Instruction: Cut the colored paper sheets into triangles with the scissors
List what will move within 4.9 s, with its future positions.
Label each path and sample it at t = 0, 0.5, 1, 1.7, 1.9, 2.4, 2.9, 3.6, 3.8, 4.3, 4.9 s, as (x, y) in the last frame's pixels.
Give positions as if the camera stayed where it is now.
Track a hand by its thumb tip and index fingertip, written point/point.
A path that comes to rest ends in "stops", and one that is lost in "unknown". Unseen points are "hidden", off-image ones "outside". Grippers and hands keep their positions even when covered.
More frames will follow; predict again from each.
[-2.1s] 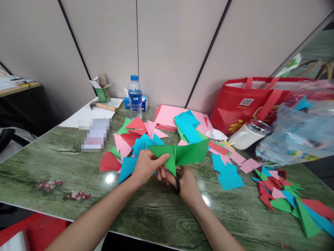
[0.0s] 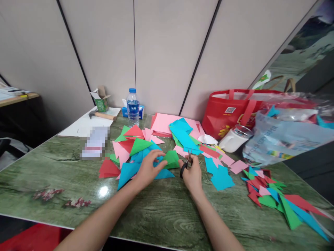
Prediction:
black-handled scissors: (186, 164) (190, 163) (189, 163) (175, 172) (175, 173) (176, 171) (173, 174) stops
green paper sheet: (172, 159) (178, 156) (175, 154) (162, 138) (166, 142) (166, 143) (167, 147) stops
left hand: (168, 162)/(167, 157) (170, 171)/(173, 166) (170, 163)/(172, 156) (159, 151)/(155, 135) (162, 155)/(160, 140) (160, 156)/(161, 141) (161, 158)/(163, 144) stops
right hand: (181, 159)/(186, 156) (182, 158)/(188, 155) (178, 160)/(184, 156) (165, 177)/(164, 168) (165, 179)/(164, 171) (166, 173)/(165, 170) (164, 178)/(163, 174) stops

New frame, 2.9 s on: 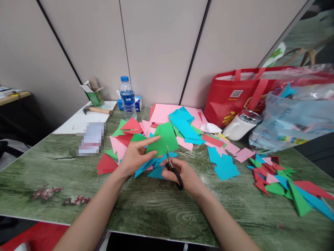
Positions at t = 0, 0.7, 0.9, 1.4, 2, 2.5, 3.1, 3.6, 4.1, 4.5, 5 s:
left hand: (158, 152)/(160, 137) (158, 153)/(160, 137) (158, 154)/(160, 138) (158, 154)/(161, 137) (158, 154)/(162, 138) (158, 154)/(161, 138) (158, 154)/(161, 137) (160, 158)/(165, 142) stops

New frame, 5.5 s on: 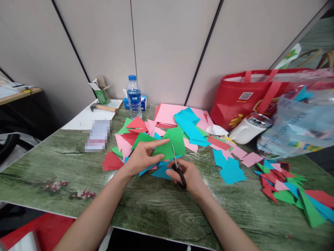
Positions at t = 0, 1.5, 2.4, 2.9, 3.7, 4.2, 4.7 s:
green paper sheet: (171, 144) (172, 147) (168, 148) (163, 145) (166, 151) (168, 157) (167, 157)
left hand: (165, 156)/(170, 140) (166, 159)/(171, 142) (165, 150)/(168, 143) (162, 147)/(163, 138) (167, 154)/(169, 140) (170, 157)/(172, 145) (169, 158)/(172, 145)
right hand: (163, 173)/(168, 170) (165, 176)/(167, 166) (163, 173)/(168, 168) (169, 174)/(166, 155) (165, 175)/(165, 163) (165, 175)/(168, 170) (163, 174)/(169, 171)

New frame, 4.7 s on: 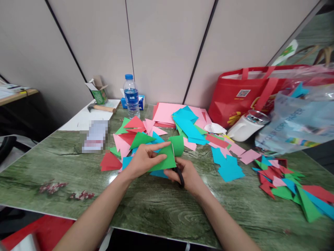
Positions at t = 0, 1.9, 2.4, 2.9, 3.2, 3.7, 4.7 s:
black-handled scissors: (177, 169) (178, 172) (177, 172) (200, 155) (186, 158) (207, 156) (184, 170)
green paper sheet: (165, 156) (168, 166) (165, 165) (155, 149) (145, 140) (144, 143) (144, 143)
small green paper strip: hidden (180, 148) (179, 149) (178, 152) (179, 153) (195, 159) (219, 159)
long blue paper sheet: (188, 128) (188, 128) (188, 128) (188, 128) (188, 128) (188, 128) (168, 147)
left hand: (167, 157)/(170, 144) (169, 163)/(173, 152) (169, 163)/(174, 152) (160, 148)/(162, 138) (166, 156)/(168, 150) (170, 168)/(172, 157) (167, 146)/(159, 136)
right hand: (161, 174)/(167, 170) (162, 176)/(165, 164) (162, 172)/(167, 167) (190, 149)/(192, 149) (187, 157)/(179, 149) (213, 156)/(204, 148) (186, 165)/(183, 166)

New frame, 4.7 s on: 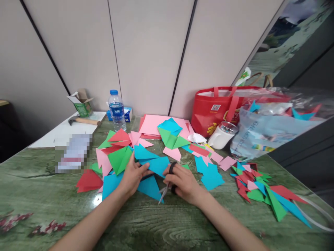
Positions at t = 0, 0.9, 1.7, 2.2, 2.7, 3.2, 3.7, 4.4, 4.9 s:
black-handled scissors: (169, 184) (190, 168) (180, 169) (191, 164) (189, 163) (176, 174) (169, 187) (167, 190) (166, 190)
long blue paper sheet: (152, 161) (160, 164) (153, 162) (162, 160) (161, 171) (152, 160) (152, 158) (152, 164) (151, 165)
left hand: (151, 161)/(145, 150) (162, 170)/(161, 167) (150, 158)/(150, 161) (153, 165)/(156, 157) (161, 176)/(164, 173) (154, 169)/(155, 160) (155, 168)/(154, 152) (155, 176)/(156, 158) (154, 177)/(156, 158)
right hand: (171, 179)/(167, 180) (179, 166)/(185, 162) (168, 171)/(171, 161) (177, 161)/(182, 160) (174, 163)/(180, 157) (164, 177)/(165, 169) (161, 198)/(159, 190) (158, 205)/(159, 196) (157, 204)/(158, 196)

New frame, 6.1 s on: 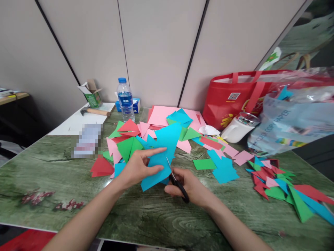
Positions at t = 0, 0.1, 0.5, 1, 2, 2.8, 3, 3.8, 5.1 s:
long blue paper sheet: (161, 155) (162, 156) (162, 156) (162, 157) (164, 158) (162, 160) (162, 164) (164, 168) (165, 170)
left hand: (164, 168)/(167, 149) (165, 169)/(168, 150) (165, 169)/(168, 151) (165, 170)/(169, 153) (166, 173)/(169, 151) (162, 159)/(166, 151) (162, 161)/(166, 152) (164, 168)/(169, 155) (166, 171)/(170, 156)
right hand: (164, 191)/(167, 183) (164, 191)/(167, 184) (163, 191)/(167, 185) (163, 191)/(168, 184) (163, 188)/(170, 184) (163, 189)/(168, 186) (163, 198)/(167, 185) (165, 197)/(165, 185) (167, 198)/(167, 188)

